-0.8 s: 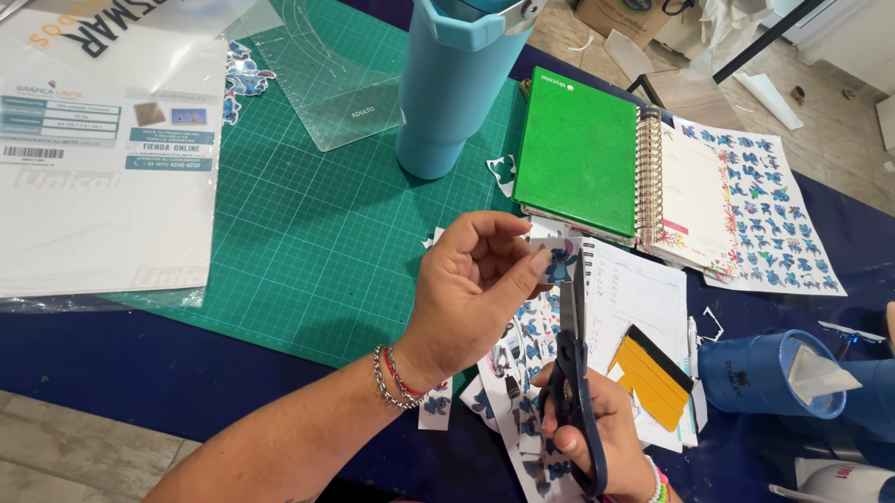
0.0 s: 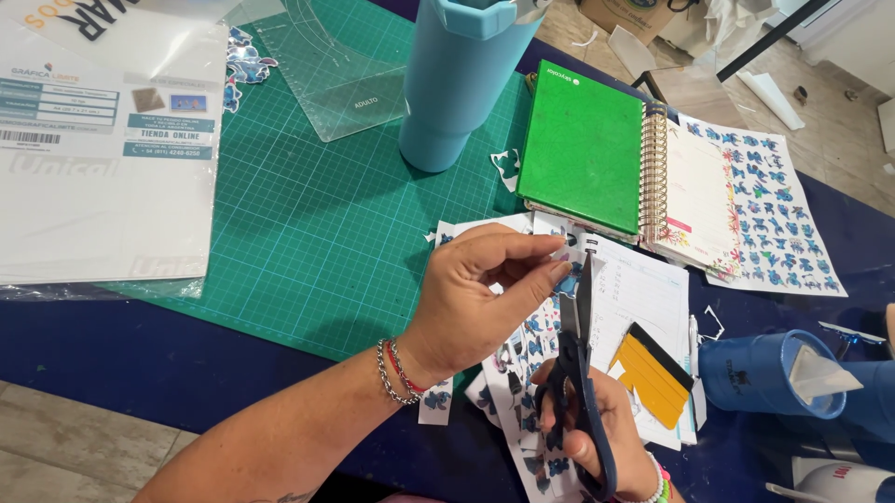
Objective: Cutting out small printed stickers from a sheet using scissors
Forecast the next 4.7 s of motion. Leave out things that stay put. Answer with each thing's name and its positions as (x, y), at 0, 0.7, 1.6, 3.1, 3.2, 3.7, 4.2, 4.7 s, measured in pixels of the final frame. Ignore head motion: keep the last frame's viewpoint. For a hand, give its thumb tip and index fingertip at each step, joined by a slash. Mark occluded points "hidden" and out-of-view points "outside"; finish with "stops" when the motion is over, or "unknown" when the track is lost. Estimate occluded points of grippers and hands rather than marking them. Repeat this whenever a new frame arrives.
dark blue-handled scissors: (578, 370) (584, 373) (595, 369) (601, 366) (601, 366) (597, 361) stops
small Stitch sticker cutout: (565, 270) (574, 285) (588, 301) (597, 302) (597, 301) (588, 290) stops
left hand: (560, 270)/(563, 248) (570, 283)/(568, 262) (579, 308)/(575, 281) (586, 318)/(567, 300) (586, 319)/(567, 302) (573, 297)/(569, 271) (575, 304)/(575, 252) (574, 307)/(576, 258)
right hand: (574, 439)/(534, 384) (580, 444)/(537, 383) (588, 445)/(541, 367) (589, 439)/(548, 373) (588, 439)/(550, 373) (586, 433)/(551, 385) (582, 436)/(556, 387) (584, 438)/(545, 371)

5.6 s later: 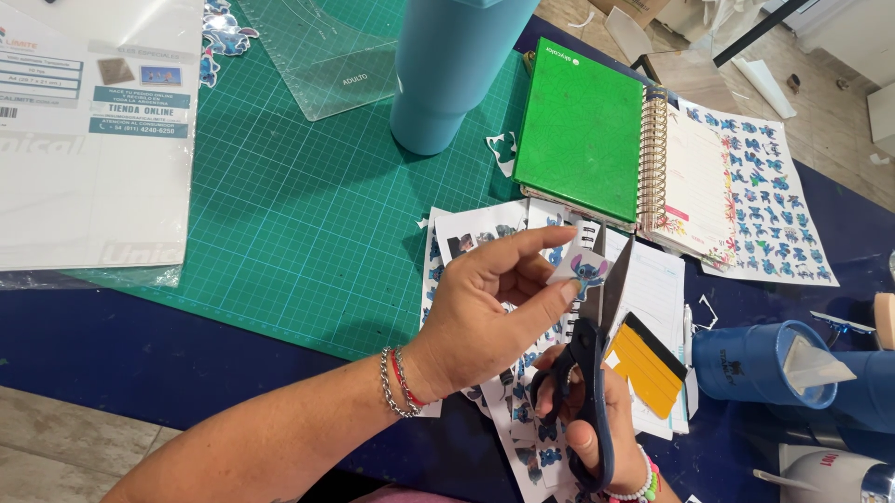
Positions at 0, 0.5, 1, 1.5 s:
left hand: (570, 292)/(574, 239) (568, 288)/(561, 255) (559, 266)/(555, 247) (565, 272)/(566, 263)

